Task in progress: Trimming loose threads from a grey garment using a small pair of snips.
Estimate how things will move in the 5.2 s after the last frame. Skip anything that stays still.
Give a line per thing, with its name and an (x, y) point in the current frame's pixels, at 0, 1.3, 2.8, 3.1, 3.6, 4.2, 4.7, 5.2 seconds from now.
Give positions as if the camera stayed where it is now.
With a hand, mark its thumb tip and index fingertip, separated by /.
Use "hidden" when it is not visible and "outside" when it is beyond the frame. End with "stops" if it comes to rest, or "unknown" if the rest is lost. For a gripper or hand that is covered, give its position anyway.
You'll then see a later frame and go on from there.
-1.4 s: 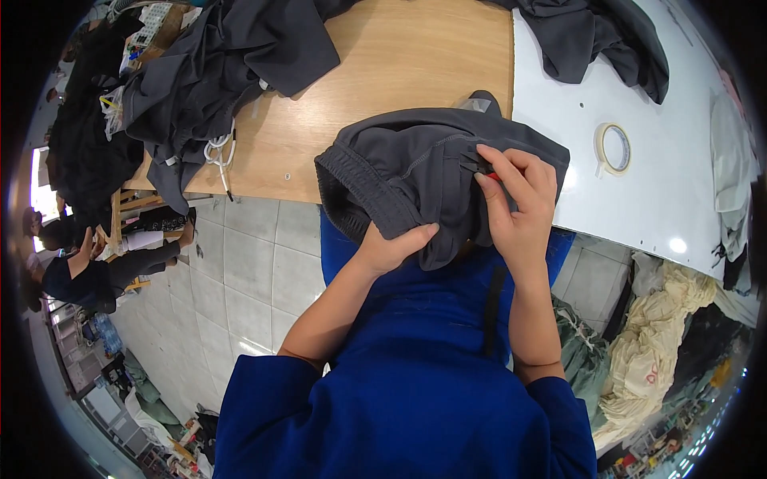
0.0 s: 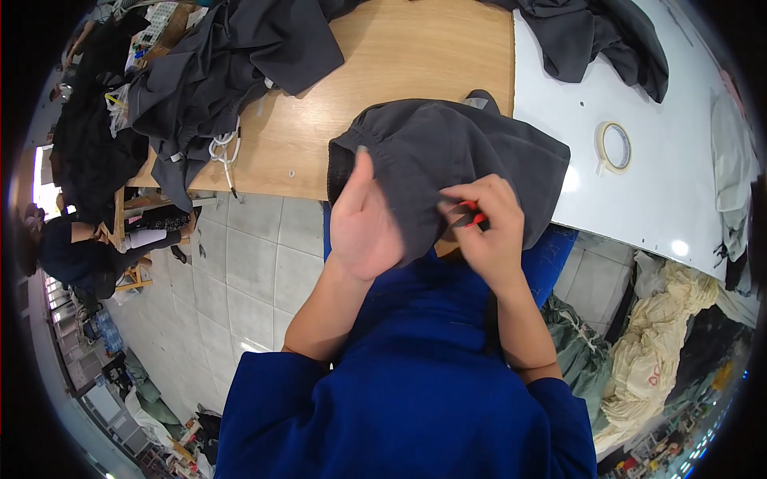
grey shorts with elastic waistband: (443, 165) (455, 162) (460, 165) (460, 165) (460, 165) (464, 164) (473, 163) (476, 164)
red-handled thread snips: (469, 214) (521, 242) (517, 234) (513, 233) (507, 233) (514, 240) stops
left hand: (359, 152)/(423, 139) (428, 188)/(453, 176) (435, 200)/(461, 186) (435, 200)/(462, 190) (436, 204)/(465, 194) (428, 190)/(466, 185) (441, 198)/(473, 182) (450, 195)/(480, 180)
right hand: (449, 213)/(452, 192) (538, 242)/(501, 200) (512, 240)/(508, 218) (511, 242)/(505, 221) (504, 242)/(503, 224) (500, 244)/(518, 216) (503, 233)/(521, 211) (501, 239)/(520, 221)

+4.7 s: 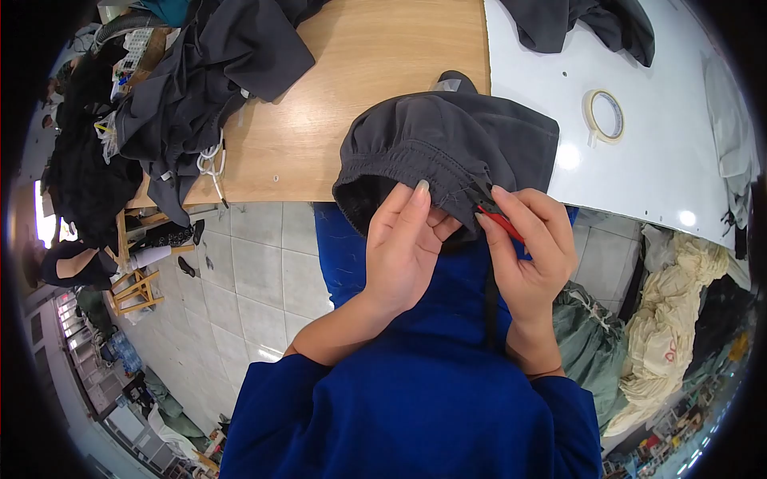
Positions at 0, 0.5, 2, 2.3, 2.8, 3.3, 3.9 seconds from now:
grey shorts with elastic waistband: (443, 146) (446, 147) (459, 148) stops
red-handled thread snips: (496, 216) (497, 218) (512, 217) (513, 219) (513, 222) (516, 226) (500, 266)
left hand: (413, 187)/(446, 166) (422, 182)/(454, 164) (432, 186)/(452, 157) (436, 189)/(456, 159) (445, 198)/(461, 167) (448, 200)/(466, 171) (433, 190)/(479, 187)
right hand: (486, 216)/(499, 191) (483, 223)/(499, 202) (499, 221)/(517, 196) (499, 224)/(519, 196) (501, 226)/(520, 202) (504, 226)/(523, 202) (472, 237)/(488, 203)

